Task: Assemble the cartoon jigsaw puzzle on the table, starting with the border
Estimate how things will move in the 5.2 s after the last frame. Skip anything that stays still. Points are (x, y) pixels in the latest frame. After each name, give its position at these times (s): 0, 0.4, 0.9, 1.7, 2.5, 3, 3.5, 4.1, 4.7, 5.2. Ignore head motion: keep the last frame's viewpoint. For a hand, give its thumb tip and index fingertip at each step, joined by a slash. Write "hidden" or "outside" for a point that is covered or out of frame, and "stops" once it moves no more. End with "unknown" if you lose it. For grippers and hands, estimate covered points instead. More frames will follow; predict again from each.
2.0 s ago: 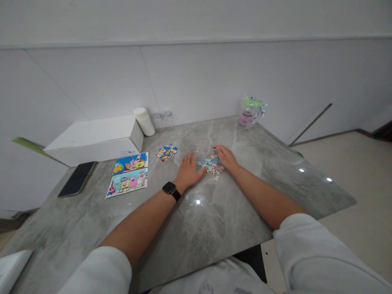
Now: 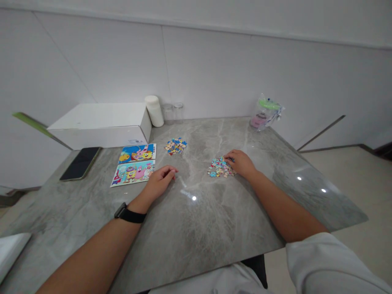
light blue puzzle piece: hidden hidden (214, 157) (181, 172) (201, 152) (199, 161) stops
left hand: (175, 171)/(177, 174) (176, 171)/(178, 174) (176, 172)/(177, 175) (181, 176)/(181, 178) (183, 180)/(182, 183) (183, 181)/(183, 183) stops
right hand: (225, 160)/(223, 159) (226, 160)/(223, 160) (214, 156)/(215, 155) (182, 173)/(186, 175) (202, 150)/(203, 152) (203, 159)/(201, 157) (204, 157)/(201, 157) (213, 175)/(213, 172) (216, 172)/(215, 158) (215, 166)/(212, 156)

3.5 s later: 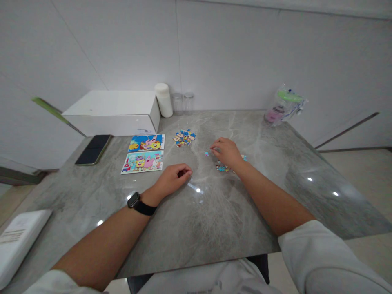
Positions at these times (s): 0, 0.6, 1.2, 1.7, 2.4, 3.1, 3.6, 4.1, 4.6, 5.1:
pile of pastel puzzle pieces: (228, 164) (228, 164) (233, 160) (233, 156) stops
multicolored puzzle piece: hidden hidden hidden hidden hidden hidden (244, 149) (197, 157) (195, 161) (194, 156)
left hand: (191, 173)/(190, 176) (191, 174)/(190, 176) (192, 175)/(191, 178) (192, 176)/(192, 177) (193, 175)/(192, 178) (193, 175)/(191, 179) (192, 176)/(192, 178) (197, 159)/(195, 158) (196, 162)/(194, 166) (192, 157)/(191, 162)
right hand: (213, 150)/(210, 150) (221, 169)/(222, 166) (225, 166)/(224, 152) (224, 160)/(222, 150) (242, 159)/(239, 158) (242, 161)/(240, 160) (244, 153)/(241, 153) (197, 160)/(200, 157) (197, 161)/(199, 159) (201, 156)/(201, 155)

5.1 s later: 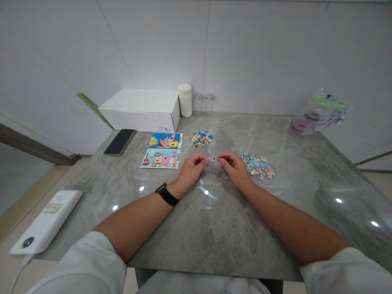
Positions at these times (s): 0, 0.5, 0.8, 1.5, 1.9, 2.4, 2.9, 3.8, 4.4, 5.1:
multicolored puzzle piece: (213, 159) (213, 162) (215, 163) (239, 144) (235, 150) (224, 169) stops
left hand: (209, 159)/(207, 164) (212, 161)/(211, 166) (216, 165)/(212, 170) (216, 170)/(216, 172) (217, 175)/(219, 176) (220, 189)/(229, 181) (221, 191)/(228, 181) (219, 180)/(227, 172) (217, 176)/(222, 171) (214, 177)/(223, 175)
right hand: (219, 160)/(218, 159) (215, 163)/(216, 164) (216, 162)/(217, 164) (239, 142)/(240, 145) (235, 150)/(236, 150) (226, 168)/(224, 168) (226, 168)/(225, 168) (242, 150)/(240, 150) (259, 161)/(258, 159) (262, 158)/(259, 159)

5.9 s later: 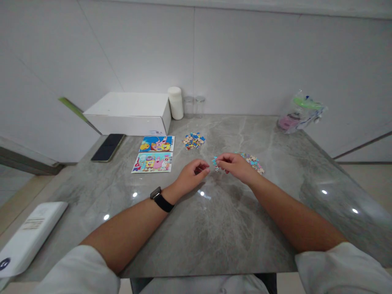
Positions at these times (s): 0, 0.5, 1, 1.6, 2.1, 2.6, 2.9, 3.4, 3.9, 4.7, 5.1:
turquoise puzzle piece: (215, 161) (208, 165) (207, 164) (207, 165) (209, 169) (216, 152) (207, 154) (206, 157) stops
left hand: (209, 170)/(208, 169) (206, 168)/(206, 169) (207, 167)/(204, 170) (207, 168)/(204, 171) (208, 171)/(206, 174) (208, 172)/(208, 174) (209, 177)/(211, 177) (208, 178)/(211, 169) (209, 180)/(211, 169) (205, 171)/(208, 168) (203, 171)/(207, 168)
right hand: (216, 164)/(216, 165) (209, 167)/(210, 167) (216, 157)/(216, 160) (215, 158)/(215, 160) (211, 165)/(211, 169) (219, 149)/(219, 152) (208, 151)/(209, 153) (207, 154)/(209, 155) (206, 154)/(207, 155) (254, 151)/(257, 150) (252, 163)/(254, 160)

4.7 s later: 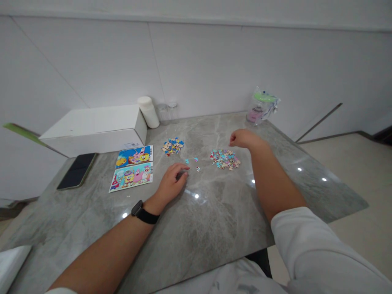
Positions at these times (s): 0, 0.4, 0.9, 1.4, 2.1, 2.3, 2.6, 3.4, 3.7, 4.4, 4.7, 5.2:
white and blue puzzle piece: hidden hidden hidden (214, 150) (182, 164) stops
left hand: (186, 174)/(189, 170) (185, 174)/(188, 170) (185, 174)/(188, 170) (184, 171)/(184, 163) (182, 166)/(183, 164) (183, 166)/(183, 165) (181, 164)/(182, 166) (182, 164)/(183, 167) stops
right hand: (230, 146)/(232, 145) (231, 157)/(232, 154) (231, 157)/(231, 154) (216, 151)/(215, 149) (185, 164)/(184, 165) (185, 166)/(183, 167) (188, 164)/(183, 162) (185, 164)/(185, 162) (185, 164)/(185, 163) (187, 165)/(186, 165) (187, 168)/(184, 167) (186, 167)/(186, 165)

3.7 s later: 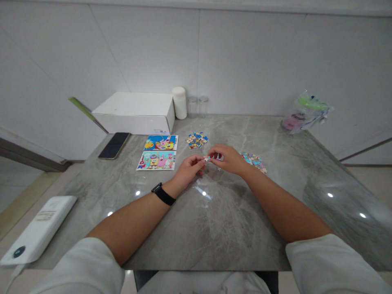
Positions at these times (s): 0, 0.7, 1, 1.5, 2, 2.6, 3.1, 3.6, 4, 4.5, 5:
white and blue puzzle piece: (207, 158) (207, 161) (207, 162) (207, 161) (214, 152) (220, 167) stops
left hand: (208, 160)/(205, 163) (206, 161)/(204, 163) (207, 162)/(204, 165) (207, 162)/(204, 164) (207, 161)/(205, 165) (210, 174)/(215, 169) (216, 185)/(221, 176) stops
right hand: (209, 160)/(209, 159) (211, 161)/(210, 161) (210, 165)/(207, 163) (209, 163)/(209, 161) (217, 154)/(216, 153) (223, 173)/(222, 172) (222, 174)/(221, 172) (221, 174)/(220, 172) (221, 174)/(221, 172) (222, 174)/(221, 174) (222, 173)/(219, 169)

